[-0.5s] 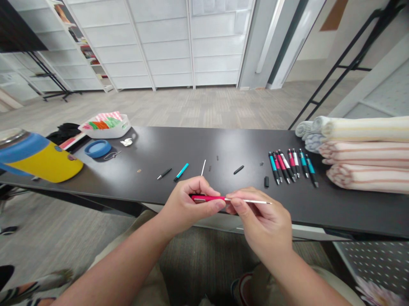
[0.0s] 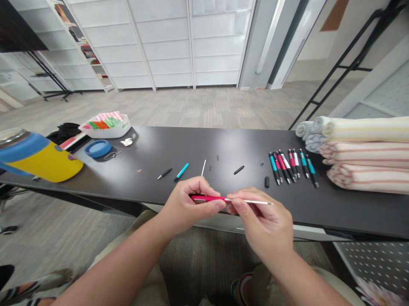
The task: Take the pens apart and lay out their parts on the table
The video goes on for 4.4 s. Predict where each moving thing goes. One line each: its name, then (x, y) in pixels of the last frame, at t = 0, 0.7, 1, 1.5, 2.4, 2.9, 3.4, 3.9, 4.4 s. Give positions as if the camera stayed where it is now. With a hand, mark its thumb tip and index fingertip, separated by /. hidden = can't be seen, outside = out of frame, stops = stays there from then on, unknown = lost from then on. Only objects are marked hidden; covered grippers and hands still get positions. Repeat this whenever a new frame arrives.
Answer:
pink pen barrel: (208, 198) (208, 199) (208, 199) (208, 199) (212, 194) (208, 186) (209, 190) (210, 183) (208, 184)
white ink refill: (250, 201) (248, 202) (246, 201) (243, 203) (248, 198) (240, 190) (241, 194) (241, 190) hidden
left hand: (225, 207)/(213, 202) (226, 208)/(213, 203) (226, 206)/(213, 203) (226, 206)/(213, 203) (222, 198)/(214, 195) (216, 189)/(210, 188) (217, 192)/(213, 191) (214, 176)/(212, 185) (195, 162)/(205, 184)
right hand: (233, 201)/(229, 202) (232, 203)/(227, 204) (229, 203)/(226, 202) (227, 203)/(229, 204) (232, 199)/(234, 198) (241, 190)/(234, 189) (230, 194)/(228, 192) (229, 190)/(226, 188) (226, 209)/(217, 202)

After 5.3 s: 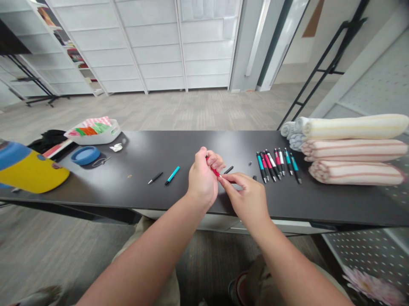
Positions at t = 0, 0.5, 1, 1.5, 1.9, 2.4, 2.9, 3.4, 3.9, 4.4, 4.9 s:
left hand: (205, 145)/(208, 165) (202, 145)/(203, 162) (201, 147)/(204, 165) (200, 148)/(202, 166) (201, 151)/(203, 167) (204, 150)/(204, 168) (195, 147)/(210, 167) (213, 158)/(217, 160) (213, 161)/(218, 159) (213, 161)/(212, 166) (215, 163)/(213, 168)

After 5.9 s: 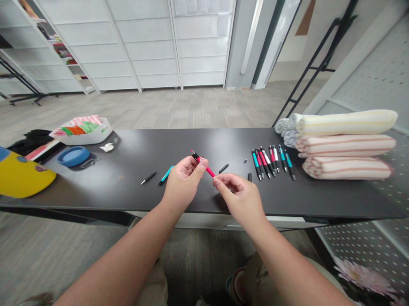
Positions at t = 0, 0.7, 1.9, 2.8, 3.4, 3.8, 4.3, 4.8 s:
pink pen barrel: (203, 164) (204, 164) (210, 170) stops
left hand: (208, 161)/(206, 166) (209, 162)/(209, 166) (212, 168)/(210, 172) (212, 169)/(211, 172) (214, 171)/(211, 173) stops
right hand: (215, 181)/(214, 182) (216, 181)/(215, 183) (236, 170)/(232, 171) (237, 170)/(232, 172) (237, 170)/(232, 173) (232, 171)/(229, 172) (231, 171)/(229, 175) (231, 171)/(228, 178)

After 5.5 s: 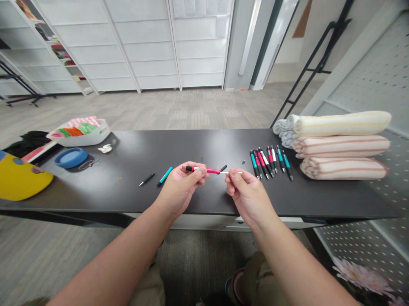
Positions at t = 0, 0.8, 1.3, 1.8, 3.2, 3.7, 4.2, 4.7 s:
pink pen barrel: (203, 170) (189, 178) (192, 175) (175, 165) (197, 176) (207, 192) (205, 185) (166, 166)
white ink refill: (226, 173) (228, 172) (228, 173) (228, 174) (221, 193) (236, 186) (227, 182) (156, 147)
left hand: (205, 170)/(204, 170) (199, 181)/(200, 182) (200, 180)/(199, 183) (172, 156)/(177, 163) (198, 169)/(201, 176) (211, 199)/(210, 196) (211, 190)/(216, 190) (169, 164)/(173, 165)
right hand: (231, 171)/(228, 175) (232, 171)/(232, 174) (233, 171)/(231, 175) (231, 174)/(230, 177) (217, 195)/(214, 192) (221, 189)/(221, 190) (218, 185)/(215, 184) (231, 170)/(228, 167)

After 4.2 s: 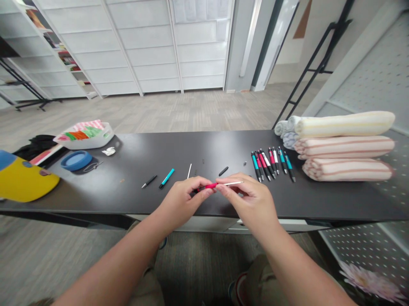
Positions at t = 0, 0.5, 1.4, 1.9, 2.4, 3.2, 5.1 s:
pink pen barrel: (206, 187) (168, 168) (175, 186) (183, 186) (180, 184) hidden (189, 193)
white ink refill: (229, 184) (159, 149) (191, 179) (197, 181) (195, 179) (189, 172) (204, 182)
black pen tip section: (223, 171) (223, 171) (216, 177) (220, 173) (223, 173) (219, 173) (227, 180)
left hand: (212, 191)/(217, 192) (171, 166)/(175, 167) (184, 188)/(184, 193) (190, 189)/(191, 193) (186, 185)/(186, 189) (182, 178)/(188, 187) (197, 190)/(202, 192)
right hand: (219, 187)/(217, 186) (232, 172)/(229, 168) (217, 179)/(214, 175) (219, 174)/(220, 172) (222, 175)/(224, 172) (217, 176)/(219, 174) (229, 171)/(220, 169)

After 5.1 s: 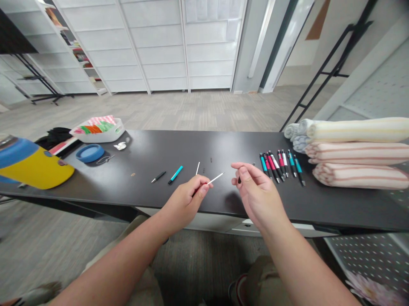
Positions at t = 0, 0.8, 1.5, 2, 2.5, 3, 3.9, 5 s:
pink pen barrel: (199, 189) (202, 191) (202, 192) (203, 193) (201, 191) (202, 192) (203, 193) (192, 195)
black pen tip section: (239, 178) (232, 178) (218, 189) (218, 190) (218, 191) (218, 191) (218, 193) (204, 194)
left hand: (207, 186)/(211, 189) (210, 190)/(214, 192) (210, 197)/(209, 192) (210, 197)/(209, 194) (207, 194)/(206, 191) (207, 195)/(207, 192) (207, 196)/(207, 194) (194, 197)/(194, 195)
right hand: (241, 169)/(231, 168) (235, 175)/(232, 171) (217, 194)/(219, 191) (215, 194)/(216, 192) (217, 196)/(214, 191) (216, 198)/(213, 193) (215, 197)/(213, 197) (203, 199)/(201, 198)

